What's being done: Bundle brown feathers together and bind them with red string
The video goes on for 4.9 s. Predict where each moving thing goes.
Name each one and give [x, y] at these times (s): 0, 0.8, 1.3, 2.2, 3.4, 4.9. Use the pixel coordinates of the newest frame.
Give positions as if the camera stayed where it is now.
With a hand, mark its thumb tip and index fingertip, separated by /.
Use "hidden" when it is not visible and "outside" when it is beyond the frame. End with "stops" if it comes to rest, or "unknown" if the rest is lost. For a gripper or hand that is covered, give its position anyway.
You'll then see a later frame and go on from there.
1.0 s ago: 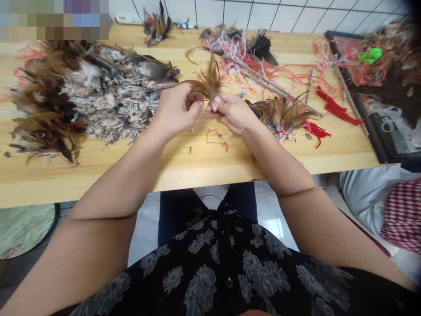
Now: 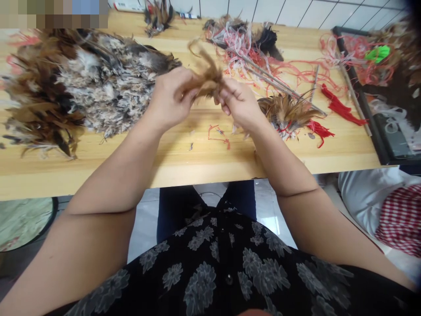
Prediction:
light brown feather bundle: [209, 80] [207, 111] [218, 65] [213, 70] [218, 62] [204, 76]
single red string: hidden hidden [213, 89] hidden [223, 100] [228, 80]
left hand: [210, 95]/[197, 95] [215, 101]/[204, 111] [207, 92]/[201, 93] [207, 98]/[207, 91] [209, 91]/[206, 95] [219, 96]/[212, 102]
right hand: [209, 83]/[218, 103] [215, 108]/[217, 111] [209, 97]/[221, 100] [202, 100]/[214, 101] [204, 90]/[218, 102] [217, 96]/[219, 103]

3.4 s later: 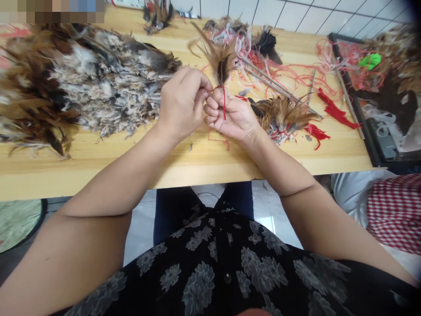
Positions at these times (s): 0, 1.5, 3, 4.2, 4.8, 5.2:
light brown feather bundle: [220, 63] [205, 77] [203, 76] [215, 73] [212, 70] [208, 70]
single red string: [224, 101] [230, 82] [216, 91] [214, 98] [224, 87] [216, 92]
left hand: [211, 92]/[207, 96] [221, 98]/[213, 103] [217, 93]/[207, 94] [223, 94]/[215, 91] [218, 82]/[208, 83] [217, 87]/[205, 86]
right hand: [205, 91]/[219, 103] [217, 97]/[219, 104] [213, 98]/[210, 108] [212, 91]/[211, 100] [204, 85]/[215, 104] [209, 93]/[206, 105]

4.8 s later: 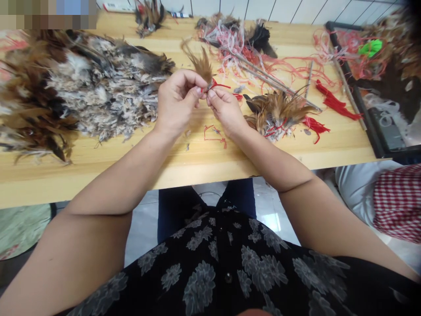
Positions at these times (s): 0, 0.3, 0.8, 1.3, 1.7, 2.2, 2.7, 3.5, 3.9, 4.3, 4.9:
light brown feather bundle: [204, 68] [201, 69] [195, 65] [204, 72] [207, 69] [209, 67] [210, 65] [211, 74] [207, 81] [201, 83] [204, 89]
single red string: [218, 85] [210, 91] [212, 92] [197, 88] [208, 98] [201, 92] [208, 90] [208, 95] [205, 97] [202, 93] [204, 96]
left hand: [211, 80]/[202, 82] [210, 85]/[198, 85] [217, 90]/[205, 91] [212, 89]/[198, 85] [211, 89]/[200, 93] [210, 87]/[200, 87] [210, 88]/[204, 89] [210, 91]/[199, 93] [204, 92]/[193, 92] [205, 85]/[190, 90] [211, 94]/[195, 94]
right hand: [198, 84]/[209, 103] [203, 92]/[201, 105] [208, 93]/[205, 95] [200, 87]/[206, 103] [205, 96]/[210, 101] [205, 94]/[209, 101] [206, 92]/[209, 102] [204, 95]/[207, 105] [199, 101]/[203, 110] [207, 90]/[209, 87] [210, 92]/[203, 95]

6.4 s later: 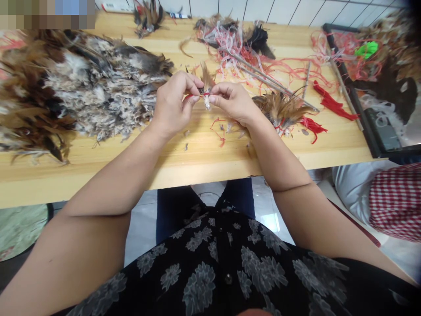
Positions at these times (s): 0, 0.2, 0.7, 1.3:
light brown feather bundle: [207, 84] [207, 85] [205, 95] [201, 100]
left hand: [208, 102]/[192, 93] [205, 99]/[189, 90] [201, 94]/[185, 87] [202, 89]/[185, 85]
right hand: [195, 90]/[207, 101] [196, 87]/[212, 105] [210, 88]/[218, 100] [201, 93]/[210, 107]

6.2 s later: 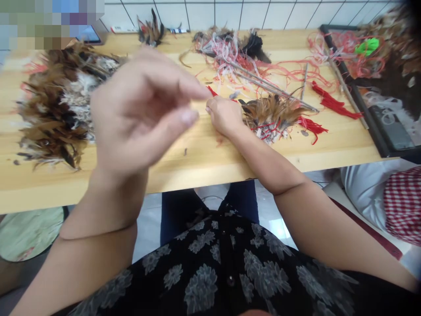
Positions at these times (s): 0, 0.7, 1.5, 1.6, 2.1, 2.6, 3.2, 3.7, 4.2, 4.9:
dark brown feather bundle: hidden hidden [172, 71] [178, 77] [190, 82] [198, 74] [204, 72] [194, 79] [188, 88] [194, 75]
left hand: [195, 119]/[181, 103] [167, 79]/[160, 79] [195, 101]/[180, 101] [200, 106]/[186, 105] [199, 113]/[192, 107] [195, 106]/[192, 102] [188, 109]/[188, 112] [185, 115]/[188, 116] [186, 117]/[183, 121] [194, 102]/[191, 109]
right hand: [209, 107]/[208, 109] [212, 107]/[211, 110] [194, 112]/[192, 109] [192, 111]/[192, 108] [194, 107]/[200, 115] [191, 87]/[203, 108] [192, 84]/[206, 105] [193, 98]/[201, 112] [192, 108]/[198, 117] [189, 97]/[203, 110]

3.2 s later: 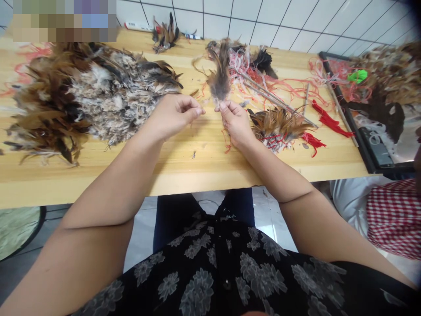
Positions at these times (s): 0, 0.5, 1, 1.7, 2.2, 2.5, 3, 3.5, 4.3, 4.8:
dark brown feather bundle: [220, 80] [209, 86] [202, 93] [212, 83] [210, 88] [188, 77] [199, 88] [213, 88] [184, 79] [194, 84]
left hand: [199, 113]/[200, 116] [195, 118]/[200, 120] [196, 120]/[194, 124] [207, 107]/[202, 114] [214, 109]/[206, 113] [207, 98]/[194, 103] [217, 106]/[201, 111] [221, 113]/[205, 112] [207, 93]/[192, 103] [214, 102]/[201, 110]
right hand: [208, 90]/[217, 111] [206, 103]/[210, 117] [202, 113]/[206, 121] [206, 103]/[213, 116] [200, 117]/[203, 122] [203, 113]/[201, 111] [195, 114]/[205, 117] [202, 109]/[212, 119] [199, 115]/[208, 117] [197, 115]/[207, 116]

